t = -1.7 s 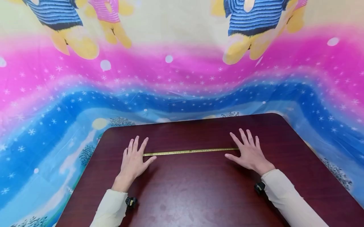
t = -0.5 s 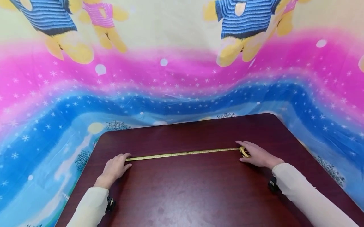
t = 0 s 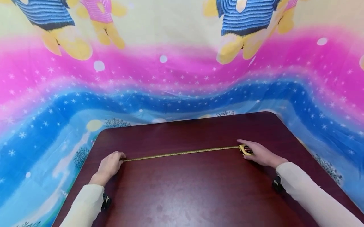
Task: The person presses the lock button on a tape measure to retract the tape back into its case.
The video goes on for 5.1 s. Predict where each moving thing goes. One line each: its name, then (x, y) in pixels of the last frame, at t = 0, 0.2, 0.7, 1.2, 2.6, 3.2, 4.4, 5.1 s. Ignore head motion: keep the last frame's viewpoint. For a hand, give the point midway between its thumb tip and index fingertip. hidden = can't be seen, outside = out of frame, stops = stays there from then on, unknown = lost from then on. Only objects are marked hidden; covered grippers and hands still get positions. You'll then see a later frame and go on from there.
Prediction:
yellow and black tape measure: (245, 150) (246, 150) (249, 147) (253, 149) (253, 145) (250, 144) (245, 144) (244, 144)
right hand: (243, 149) (243, 149) (246, 148) (249, 151) (250, 145) (247, 145) (243, 145) (241, 144)

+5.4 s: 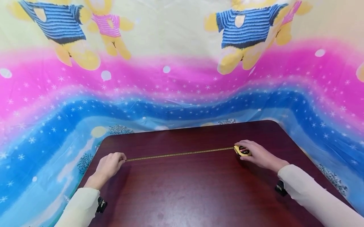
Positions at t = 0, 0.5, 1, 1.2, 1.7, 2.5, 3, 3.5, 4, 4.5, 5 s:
yellow and black tape measure: (242, 151) (242, 151) (241, 151) (240, 151) (239, 151) (235, 153) (233, 151) (232, 152) stops
left hand: (126, 161) (127, 161) (128, 162) (129, 161) (128, 162) (128, 164) (129, 163) (130, 163) (132, 163) (134, 162) (136, 163)
right hand: (241, 151) (240, 151) (239, 152) (239, 152) (237, 152) (233, 153) (232, 152) (230, 153) stops

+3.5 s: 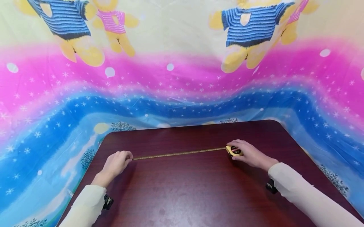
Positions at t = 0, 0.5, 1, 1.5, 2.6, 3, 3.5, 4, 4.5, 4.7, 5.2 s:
yellow and black tape measure: (234, 151) (233, 151) (233, 151) (231, 151) (228, 150) (226, 152) (225, 151) (224, 152) (221, 151) stops
left hand: (133, 160) (134, 160) (136, 159) (138, 159) (141, 159) (143, 159) (145, 160) (147, 160) (149, 159) stops
right hand: (232, 152) (231, 151) (231, 152) (229, 152) (225, 151) (224, 153) (222, 152) (222, 153) (219, 153) stops

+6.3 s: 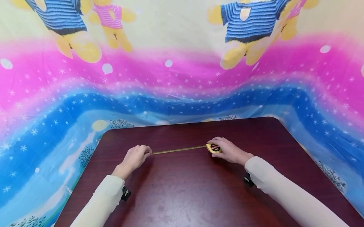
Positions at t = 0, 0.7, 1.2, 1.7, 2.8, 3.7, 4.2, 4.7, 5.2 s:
yellow and black tape measure: (214, 148) (212, 150) (210, 148) (207, 147) (204, 148) (199, 147) (199, 145) (197, 148) (197, 149)
left hand: (152, 155) (152, 156) (153, 156) (154, 155) (160, 154) (161, 151) (162, 150) (166, 152) (168, 154)
right hand: (212, 149) (210, 151) (207, 150) (205, 149) (202, 150) (197, 149) (197, 147) (195, 150) (195, 152)

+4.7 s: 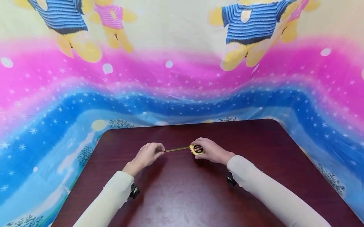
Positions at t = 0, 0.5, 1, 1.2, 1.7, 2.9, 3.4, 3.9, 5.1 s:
yellow and black tape measure: (196, 149) (196, 151) (195, 151) (194, 150) (191, 151) (186, 153) (185, 154) (184, 154) (192, 151)
left hand: (165, 153) (167, 155) (169, 154) (170, 154) (172, 153) (177, 153) (179, 153) (179, 153) (175, 154)
right hand: (195, 151) (194, 153) (193, 153) (192, 153) (189, 153) (184, 154) (183, 156) (182, 157) (189, 154)

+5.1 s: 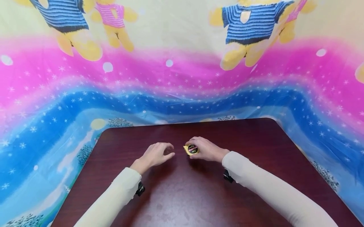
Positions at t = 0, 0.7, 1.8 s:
yellow and black tape measure: (192, 149) (210, 144) (232, 142)
left hand: (175, 153) (172, 154) (169, 157)
right hand: (189, 152) (208, 145) (230, 142)

